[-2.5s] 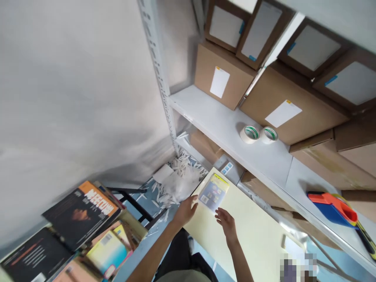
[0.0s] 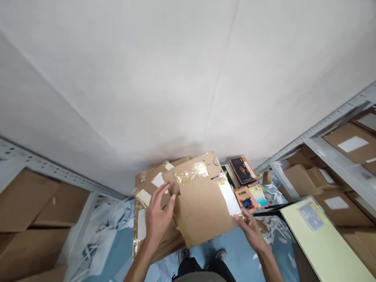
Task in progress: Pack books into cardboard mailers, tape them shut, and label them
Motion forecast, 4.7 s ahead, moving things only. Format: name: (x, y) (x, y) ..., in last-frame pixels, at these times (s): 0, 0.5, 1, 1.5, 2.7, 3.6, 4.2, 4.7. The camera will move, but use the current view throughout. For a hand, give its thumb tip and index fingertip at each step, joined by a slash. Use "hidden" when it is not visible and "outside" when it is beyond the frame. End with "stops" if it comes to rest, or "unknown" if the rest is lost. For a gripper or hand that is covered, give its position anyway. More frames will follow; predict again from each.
brown cardboard mailer box: (201, 199) (289, 232) (366, 264) outside (371, 276) outside outside outside
left hand: (174, 196)/(171, 185) (264, 204)/(257, 186) (343, 240)/(324, 229) (360, 239)/(349, 231) (353, 249)/(348, 242) outside outside/(372, 243) (375, 256)/(356, 245)

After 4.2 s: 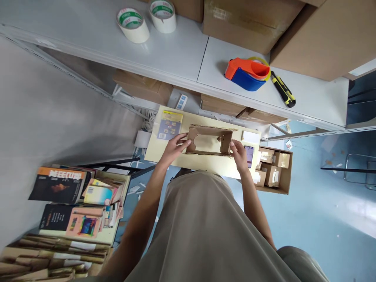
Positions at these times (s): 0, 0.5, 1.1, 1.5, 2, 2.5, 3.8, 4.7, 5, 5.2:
brown cardboard mailer box: (210, 140) (208, 145) (211, 147) (206, 146) (208, 146) (208, 147) (201, 144) stops
orange and blue tape dispenser: (247, 74) (247, 74) (247, 74) (247, 74) (247, 74) (247, 74) (242, 76) (207, 129) (201, 143) (198, 148)
left hand: (191, 140)/(189, 135) (194, 144)/(190, 140) (197, 155)/(195, 136) (194, 146)/(186, 128) (194, 146)/(194, 140) (194, 145)/(195, 140) (233, 91)/(240, 87) (194, 145)/(196, 145) (165, 132)/(180, 137) (170, 133)/(179, 137)
right hand: (231, 143)/(228, 141) (227, 147)/(226, 148) (227, 147)/(229, 149) (227, 147)/(226, 143) (222, 151)/(222, 143) (223, 152)/(222, 147) (246, 83)/(252, 68) (197, 138)/(204, 135) (191, 152)/(200, 146) (189, 155)/(198, 149)

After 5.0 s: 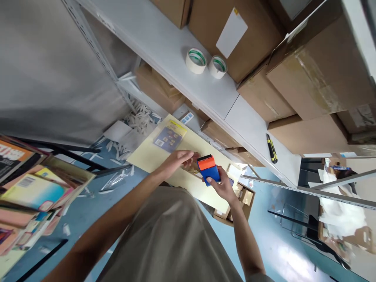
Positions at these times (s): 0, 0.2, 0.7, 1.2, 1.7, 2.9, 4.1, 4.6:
brown cardboard mailer box: (193, 165) (193, 165) (193, 165) (193, 165) (193, 165) (193, 165) (204, 171) (208, 172)
orange and blue tape dispenser: (209, 169) (205, 172) (206, 173) (218, 174) (219, 175) (211, 169) (206, 173) (216, 178)
left hand: (195, 153)/(198, 159) (198, 155)/(198, 159) (195, 157)/(194, 161) (188, 156)/(187, 160) (188, 157)/(187, 161) (191, 159)/(189, 156) (196, 170)/(202, 162) (197, 171)/(201, 164)
right hand: (206, 177)/(210, 172) (202, 179)/(207, 174) (202, 175)/(208, 176) (210, 172)/(222, 177) (209, 173)/(220, 178) (201, 165)/(215, 171) (199, 171)/(210, 174) (211, 177)/(220, 179)

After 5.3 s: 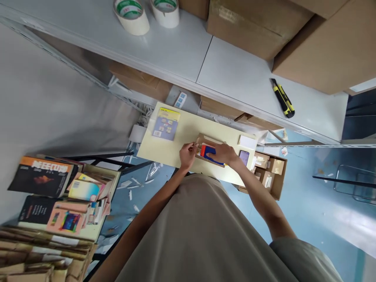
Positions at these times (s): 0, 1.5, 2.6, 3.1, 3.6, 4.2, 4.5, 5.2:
orange and blue tape dispenser: (213, 154) (238, 159) (242, 79) stops
left hand: (197, 144)/(196, 144) (194, 141)/(193, 144) (234, 111)/(243, 95) (190, 146)/(187, 143) (188, 143)/(190, 146) (184, 150)/(187, 148) (195, 139)/(192, 133) (193, 152)/(191, 148)
right hand: (207, 154)/(214, 152) (232, 159)/(236, 158) (243, 91)/(247, 73) (222, 152)/(230, 147) (225, 152)/(225, 152) (222, 158)/(222, 159) (223, 150)/(223, 150) (228, 155)/(223, 155)

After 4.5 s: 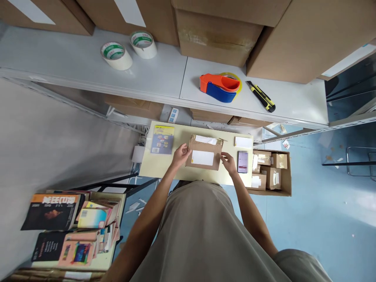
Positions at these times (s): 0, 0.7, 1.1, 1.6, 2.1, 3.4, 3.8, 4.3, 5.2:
left hand: (191, 148)/(187, 143) (191, 161)/(188, 158) (190, 163)/(190, 157) (190, 163)/(190, 156) (203, 161)/(205, 151) (205, 153)/(204, 151) (198, 152)/(202, 151) (197, 151)/(200, 145) (155, 149)/(153, 146)
right hand: (220, 154)/(220, 154) (225, 157)/(221, 158) (232, 155)/(228, 159) (229, 155)/(229, 154) (214, 158)/(216, 157) (217, 162)/(220, 158) (217, 161)/(218, 157) (218, 161)/(217, 157) (210, 156)/(210, 144)

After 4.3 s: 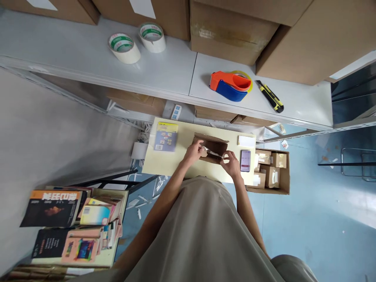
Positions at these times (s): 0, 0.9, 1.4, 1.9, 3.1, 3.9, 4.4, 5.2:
plastic-wrapped blue and yellow book: (166, 136) (165, 136) (163, 137) (165, 139) (206, 136) (216, 144) (212, 146) (210, 148)
left hand: (202, 149)/(204, 143) (158, 146)/(156, 143) (158, 146)/(158, 140) (161, 145)/(159, 143) (194, 140)/(194, 134) (208, 143)/(212, 139) (203, 144)/(209, 140) (202, 149)/(208, 145)
right hand: (223, 160)/(222, 155) (216, 154)/(216, 143) (167, 148)/(169, 144) (168, 142)/(170, 142) (223, 151)/(223, 145) (231, 152)/(230, 148) (232, 152)/(230, 150) (229, 152)/(226, 148)

